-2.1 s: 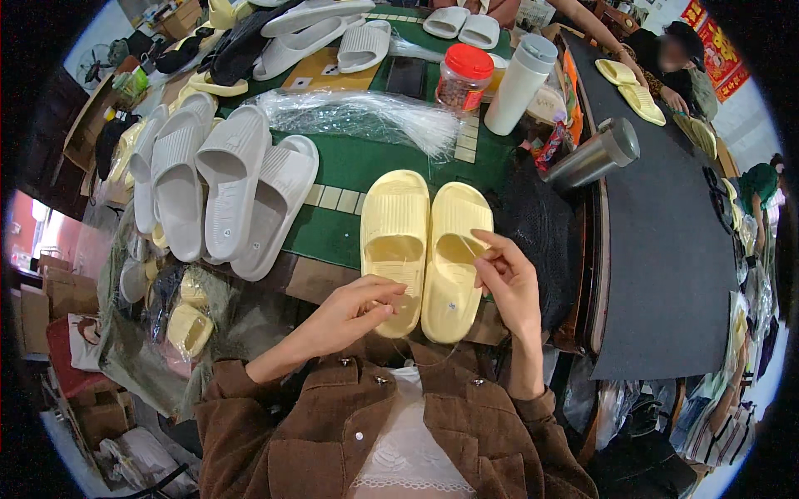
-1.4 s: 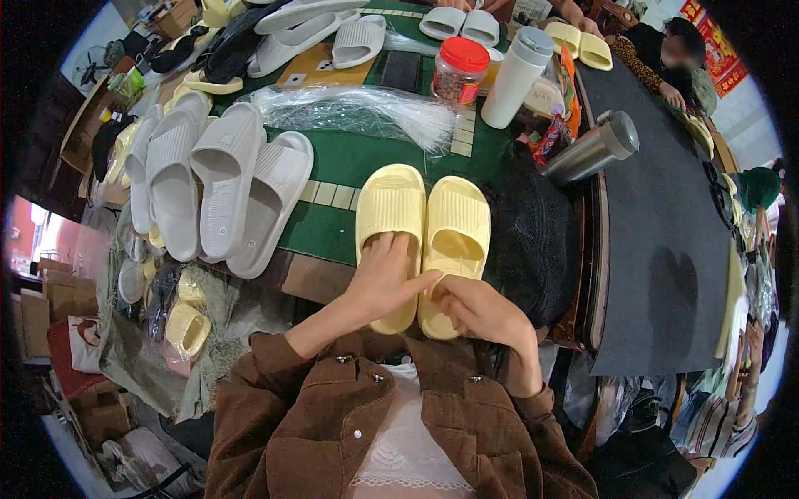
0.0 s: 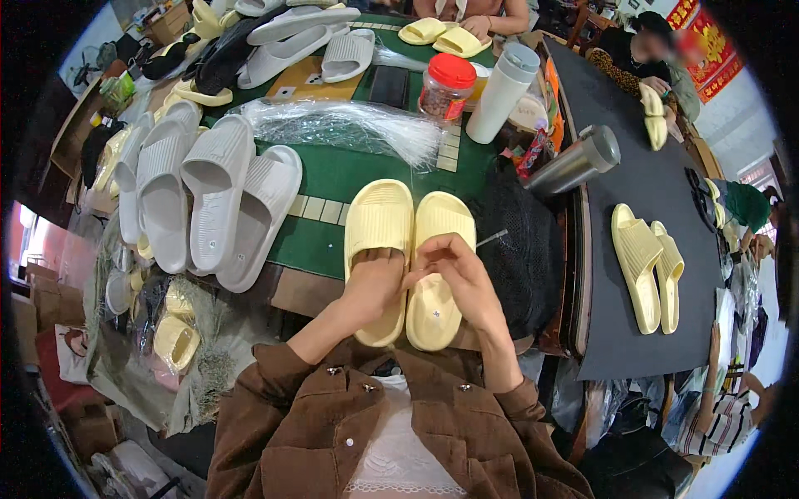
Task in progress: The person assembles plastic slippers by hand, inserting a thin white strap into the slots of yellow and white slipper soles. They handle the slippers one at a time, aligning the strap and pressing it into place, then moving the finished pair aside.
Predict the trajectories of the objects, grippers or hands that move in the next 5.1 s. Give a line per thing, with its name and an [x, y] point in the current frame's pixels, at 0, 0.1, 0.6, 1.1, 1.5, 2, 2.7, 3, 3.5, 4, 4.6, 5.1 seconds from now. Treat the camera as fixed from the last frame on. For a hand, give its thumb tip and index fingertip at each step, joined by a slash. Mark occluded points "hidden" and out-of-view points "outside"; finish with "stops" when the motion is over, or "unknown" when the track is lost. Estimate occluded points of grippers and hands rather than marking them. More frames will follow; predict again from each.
thin white plastic strap: [479, 242] [489, 249] [436, 276] [426, 294] hidden hidden hidden hidden hidden hidden [404, 183] [421, 185]
left hand: [416, 278]/[393, 268] [419, 275]/[393, 262] [424, 279]/[393, 261] [426, 289]/[392, 261] [423, 279]/[392, 260] [420, 281]/[397, 258] [419, 266]/[396, 263] [419, 262]/[395, 266] [424, 258]/[396, 261] [425, 256]/[397, 258] [431, 257]/[396, 269] [407, 273]/[398, 246]
right hand: [438, 256]/[423, 251] [455, 256]/[440, 248] [466, 254]/[472, 221] [448, 297]/[438, 288] [424, 285]/[433, 256] [409, 251]/[419, 258] [413, 250]/[420, 256] [410, 256]/[420, 252] [456, 208]/[454, 208] [424, 192]/[434, 198] [408, 180]/[412, 181] [431, 169]/[429, 170]

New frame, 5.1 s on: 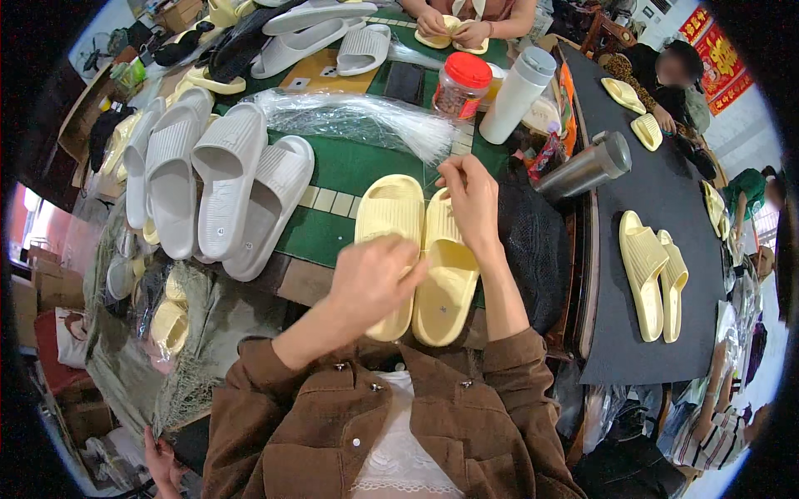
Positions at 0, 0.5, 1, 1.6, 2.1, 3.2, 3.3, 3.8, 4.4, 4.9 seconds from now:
left hand: [418, 269]/[410, 241] [433, 191]/[431, 179] [422, 179]/[421, 182] [425, 184]/[421, 182] [412, 175]/[412, 172] [419, 177]/[419, 178] [423, 183]/[423, 183] [404, 171]/[406, 167] [410, 173]/[412, 172] [423, 181]/[421, 181]
right hand: [446, 167]/[444, 168] [444, 176]/[445, 179] [434, 183]/[433, 173] [433, 187]/[433, 171] [433, 189]/[435, 181] [432, 190]/[434, 184] [431, 189]/[432, 184] [436, 188]/[438, 184] [443, 185]/[442, 183] [436, 183]/[440, 162]

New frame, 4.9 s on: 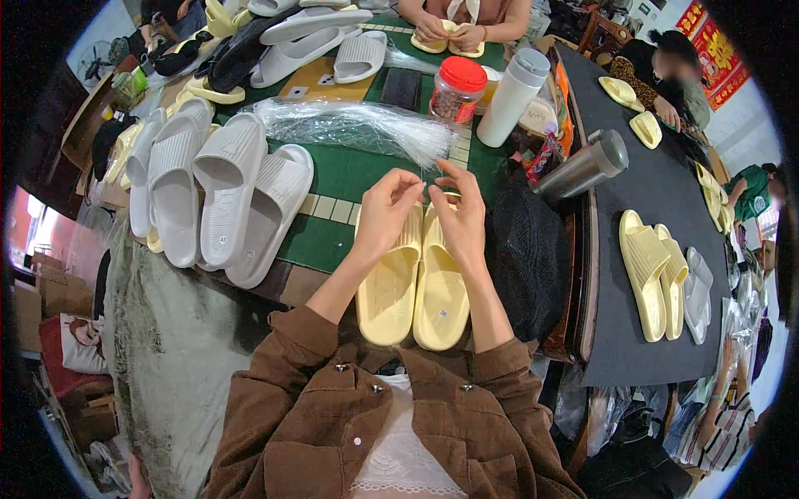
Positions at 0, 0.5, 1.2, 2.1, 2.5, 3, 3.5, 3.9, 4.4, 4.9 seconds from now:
pale yellow slipper: [388, 266] [388, 266] [388, 266] [388, 266] [388, 266] [388, 266] [380, 253] [373, 234] [224, 133] [162, 159]
pale yellow slipper: [442, 271] [442, 271] [442, 271] [442, 271] [442, 271] [442, 271] [444, 267] [441, 266] [303, 150] [227, 141]
pale yellow slipper: [643, 273] [643, 273] [643, 273] [643, 273] [643, 273] [643, 273] [638, 265] [653, 276] [642, 324] [564, 321]
pale yellow slipper: [674, 279] [674, 279] [674, 279] [674, 279] [674, 279] [674, 279] [662, 244] [671, 255] [627, 264] [548, 234]
thin white plastic strap: [427, 186] [430, 185] [455, 183] [539, 260] hidden hidden hidden hidden hidden hidden
left hand: [420, 187]/[419, 186] [422, 192]/[422, 188] [417, 190]/[422, 188] [406, 177]/[416, 182] [408, 181]/[418, 184] [409, 265]/[416, 255] [416, 306]/[430, 268] [418, 266]/[415, 255] [260, 154]/[253, 153] [206, 138]/[198, 126]
right hand: [433, 188]/[436, 167] [435, 186]/[436, 178] [512, 179]/[505, 173] [669, 332]/[663, 316] [695, 333]/[700, 319] [661, 292]/[678, 286] [658, 261]/[674, 252] [671, 270]/[674, 264] [662, 309]/[663, 291] [597, 300]/[600, 272]

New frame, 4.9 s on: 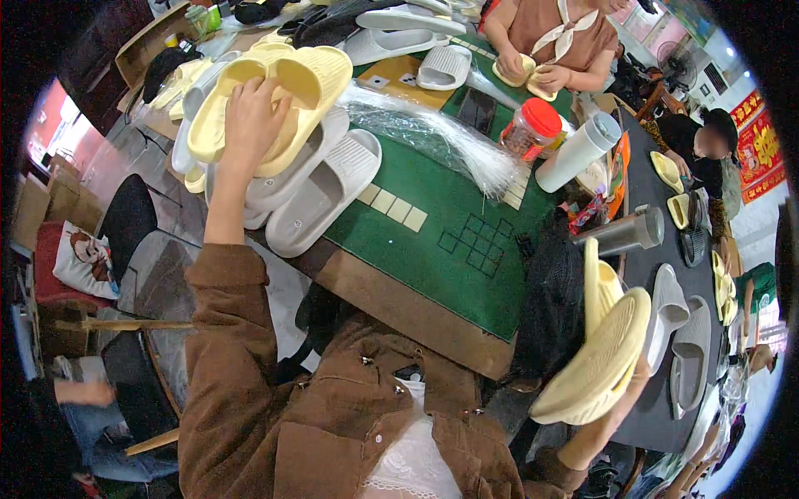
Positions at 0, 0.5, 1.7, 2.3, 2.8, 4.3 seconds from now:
pale yellow slipper: [231, 100] [241, 95] [262, 91] stops
pale yellow slipper: [300, 106] [310, 101] [373, 133] stops
pale yellow slipper: [595, 359] [497, 282] [417, 264] [453, 261] [453, 261] [433, 261]
pale yellow slipper: [601, 284] [500, 211] [515, 270] [515, 270] [515, 270] [496, 276]
thin white plastic strap: hidden hidden [536, 262] [559, 287] [559, 335] hidden
left hand: [282, 95]/[277, 80] [279, 111]/[279, 85] [455, 254]/[469, 221] [526, 312]/[548, 286] [434, 298]/[452, 291] [476, 307]/[455, 249]
right hand: [610, 351]/[617, 328] [510, 286]/[516, 258] [544, 286]/[550, 265] [600, 297]/[594, 288] [653, 348]/[657, 338] [482, 260]/[479, 257]

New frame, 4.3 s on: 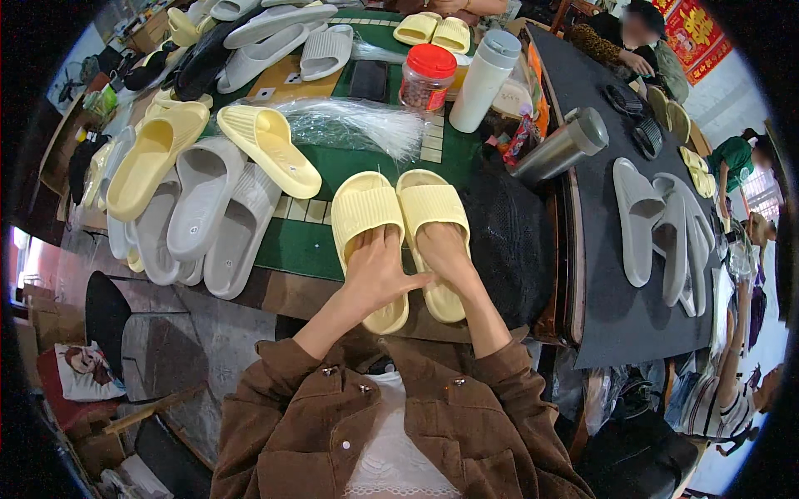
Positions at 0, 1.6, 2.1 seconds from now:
left hand: [430, 276]/[389, 227] [423, 257]/[397, 234] [406, 271]/[399, 236]
right hand: [421, 227]/[419, 224] [396, 173]/[398, 167] [409, 171]/[411, 165]

